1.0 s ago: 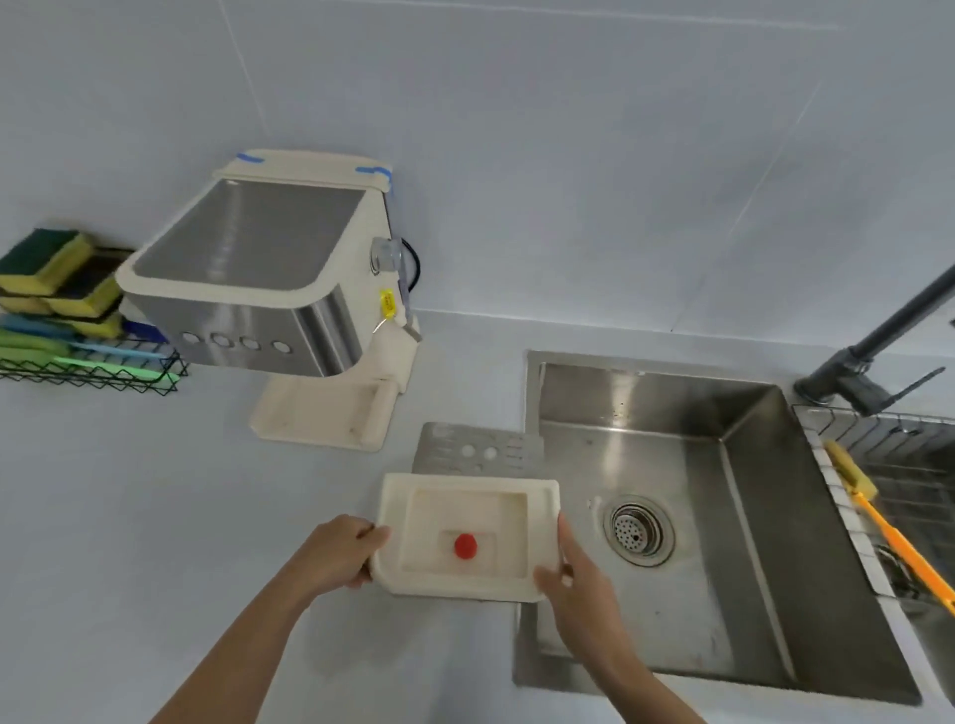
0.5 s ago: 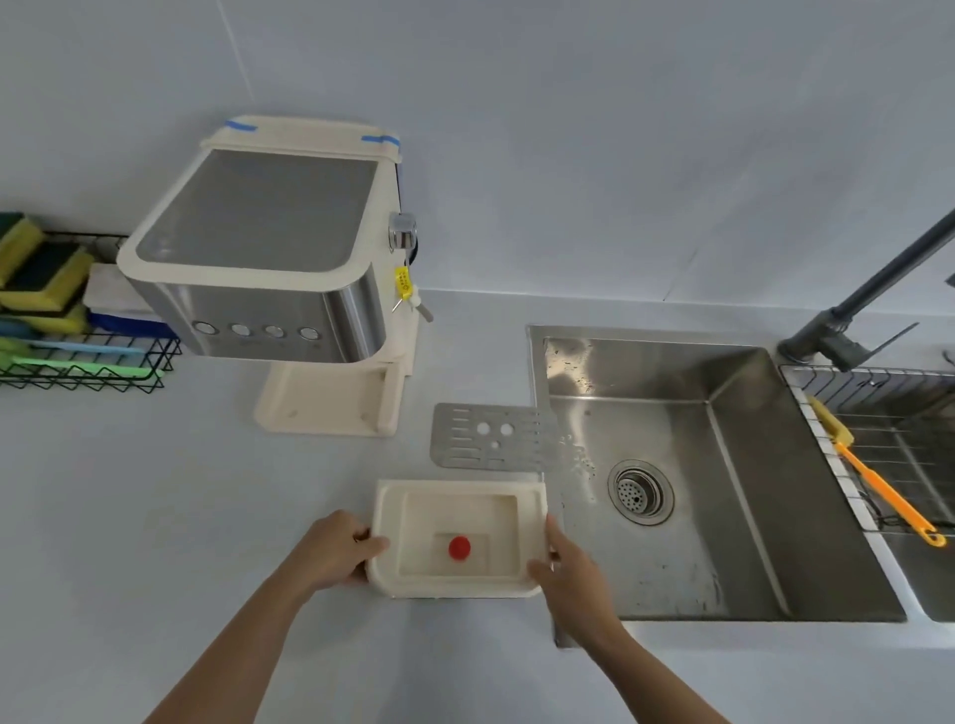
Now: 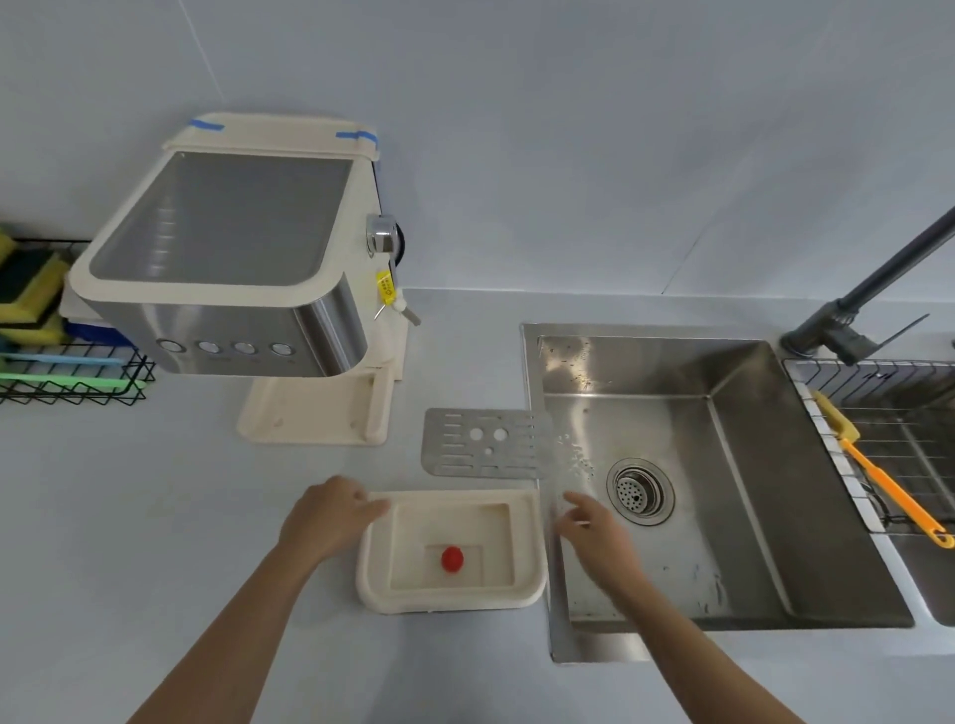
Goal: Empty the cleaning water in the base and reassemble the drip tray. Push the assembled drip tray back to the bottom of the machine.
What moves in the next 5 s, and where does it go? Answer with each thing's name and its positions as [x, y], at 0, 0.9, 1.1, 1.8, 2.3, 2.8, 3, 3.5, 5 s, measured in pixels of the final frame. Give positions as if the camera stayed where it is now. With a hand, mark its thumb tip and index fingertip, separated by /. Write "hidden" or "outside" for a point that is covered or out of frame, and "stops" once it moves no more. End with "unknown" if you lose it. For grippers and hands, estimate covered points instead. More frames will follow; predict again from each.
cream plastic drip tray with red float: [452, 551] [452, 551] [452, 551] [452, 551] [452, 551] [452, 551] [452, 551] [450, 548] [296, 422]
perforated metal drip grate: [486, 443] [493, 441] [496, 439] [463, 540] [455, 544] [456, 545] [454, 546] [450, 545] [298, 416]
left hand: [384, 500]/[356, 522] [451, 447]/[437, 408] [455, 434]/[452, 415] [387, 533]/[386, 533] [391, 520]/[382, 536] [401, 526]/[381, 512] [399, 531]/[374, 493] [399, 548]/[372, 519] [248, 411]/[229, 424]
right hand: [554, 516]/[558, 493] [541, 442]/[558, 440] [542, 438]/[554, 437] [525, 528]/[535, 521] [515, 534]/[514, 537] [514, 527]/[517, 514] [511, 529]/[518, 498] [507, 536]/[518, 527] [356, 421]/[362, 421]

